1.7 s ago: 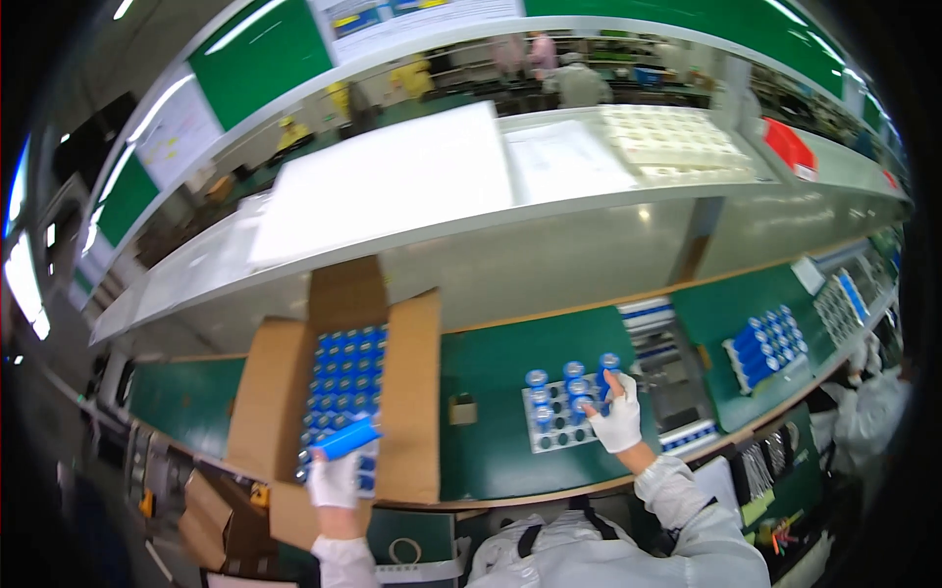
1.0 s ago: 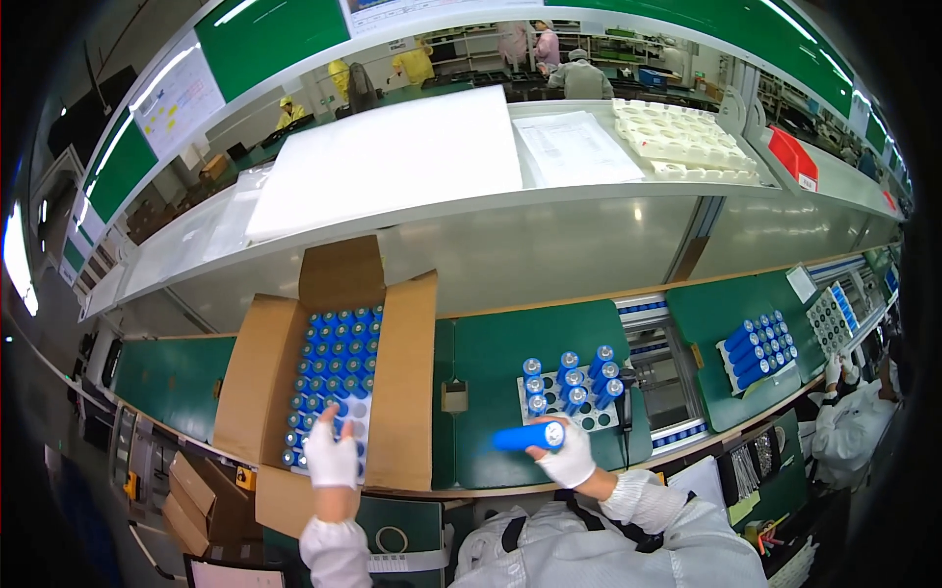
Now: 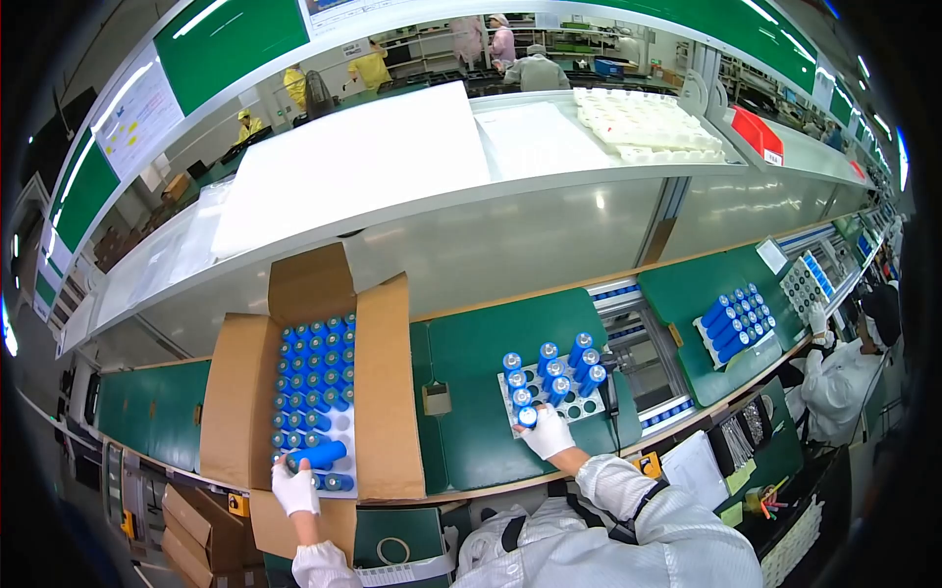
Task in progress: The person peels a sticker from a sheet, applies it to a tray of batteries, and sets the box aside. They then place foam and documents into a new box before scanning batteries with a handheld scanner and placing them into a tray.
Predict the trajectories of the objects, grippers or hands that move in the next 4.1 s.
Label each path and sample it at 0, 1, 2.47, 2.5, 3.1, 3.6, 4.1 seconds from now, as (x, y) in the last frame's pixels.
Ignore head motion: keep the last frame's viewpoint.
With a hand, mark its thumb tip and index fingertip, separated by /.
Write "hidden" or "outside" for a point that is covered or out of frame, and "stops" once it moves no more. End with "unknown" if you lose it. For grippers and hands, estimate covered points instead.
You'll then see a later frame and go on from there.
blue cylindrical battery: (316, 456) (553, 434) (564, 409) stops
blue cylindrical battery: hidden hidden (301, 457) (306, 455) (512, 433) (611, 415) (613, 395)
left hand: (306, 461)/(289, 453) (397, 462)/(386, 441) (281, 471)/(274, 463) (280, 471)/(278, 461) (456, 436)/(479, 429) (503, 454)/(507, 450) (314, 437)/(302, 432)
right hand: (516, 429)/(537, 412) (544, 448)/(555, 422) (551, 420)/(568, 408) (550, 419)/(568, 408) (548, 448)/(556, 403) (593, 424)/(609, 411) (599, 401)/(615, 388)

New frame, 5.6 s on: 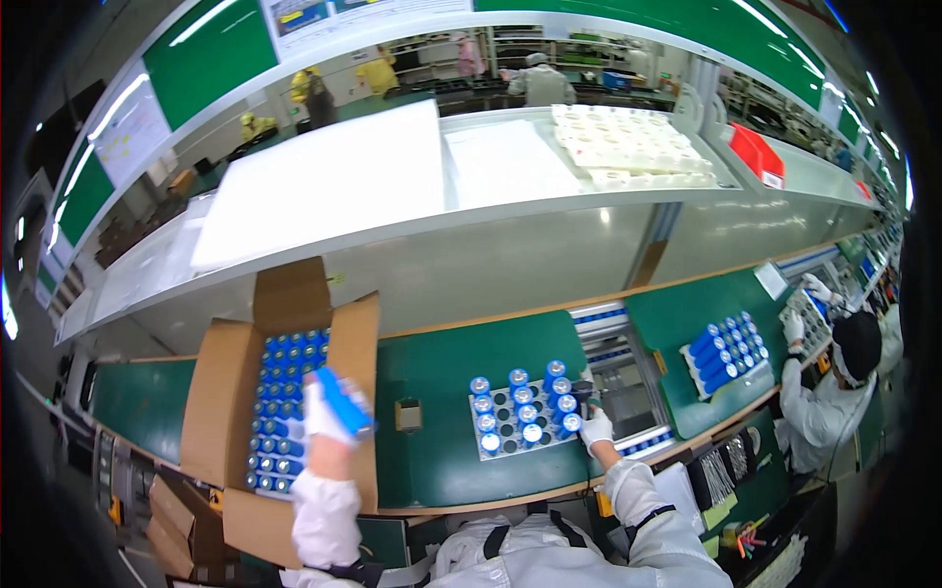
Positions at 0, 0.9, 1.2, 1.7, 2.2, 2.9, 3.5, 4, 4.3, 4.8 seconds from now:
blue cylindrical battery: (341, 401) (483, 394) (495, 377) (497, 387) stops
blue cylindrical battery: hidden hidden hidden hidden hidden hidden hidden hidden (427, 384) (465, 394)
black handheld barcode scanner: (583, 400) (538, 455) (564, 442) (570, 445) (564, 440) hidden hidden hidden (511, 449) (517, 451)
left hand: (310, 371)/(334, 382) (485, 358)/(489, 369) (502, 377)/(491, 359) (504, 397)/(495, 378) (489, 384)/(474, 366) (314, 416)/(299, 401) unknown
right hand: (576, 417)/(594, 405) (543, 475)/(549, 455) (558, 467)/(562, 452) (564, 466)/(569, 454) (558, 462)/(564, 452) (492, 462)/(501, 440) (509, 458)/(518, 442) (489, 462)/(497, 446) (509, 474)/(515, 448) (515, 479)/(516, 466)

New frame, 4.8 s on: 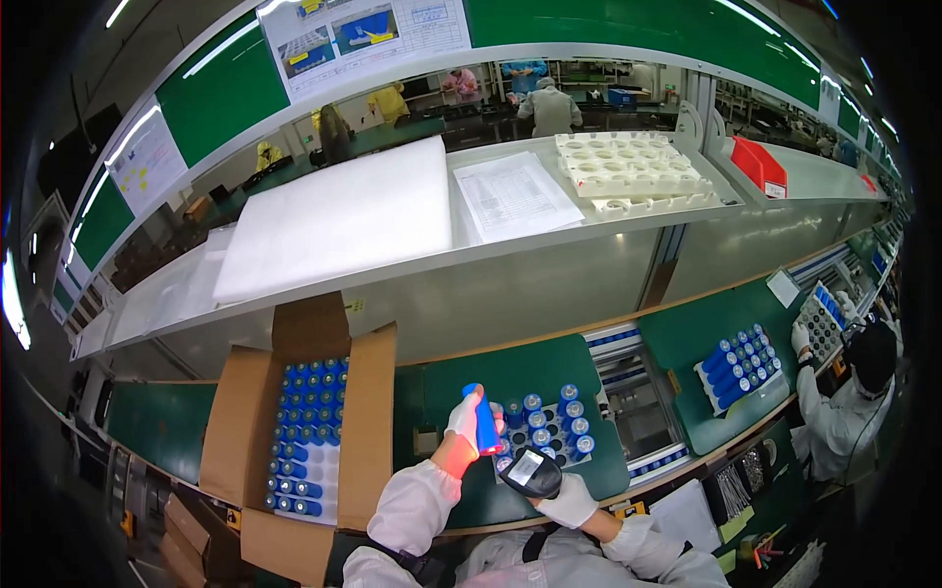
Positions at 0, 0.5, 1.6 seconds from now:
blue cylindrical battery: (481, 419) (507, 420) (497, 415)
black handheld barcode scanner: (531, 473) (558, 464) (581, 459)
left hand: (478, 386)/(490, 404) (511, 404)/(498, 394) (522, 433)/(511, 424)
right hand: (530, 500)/(531, 487) (549, 489)/(552, 479) (569, 484)/(571, 473)

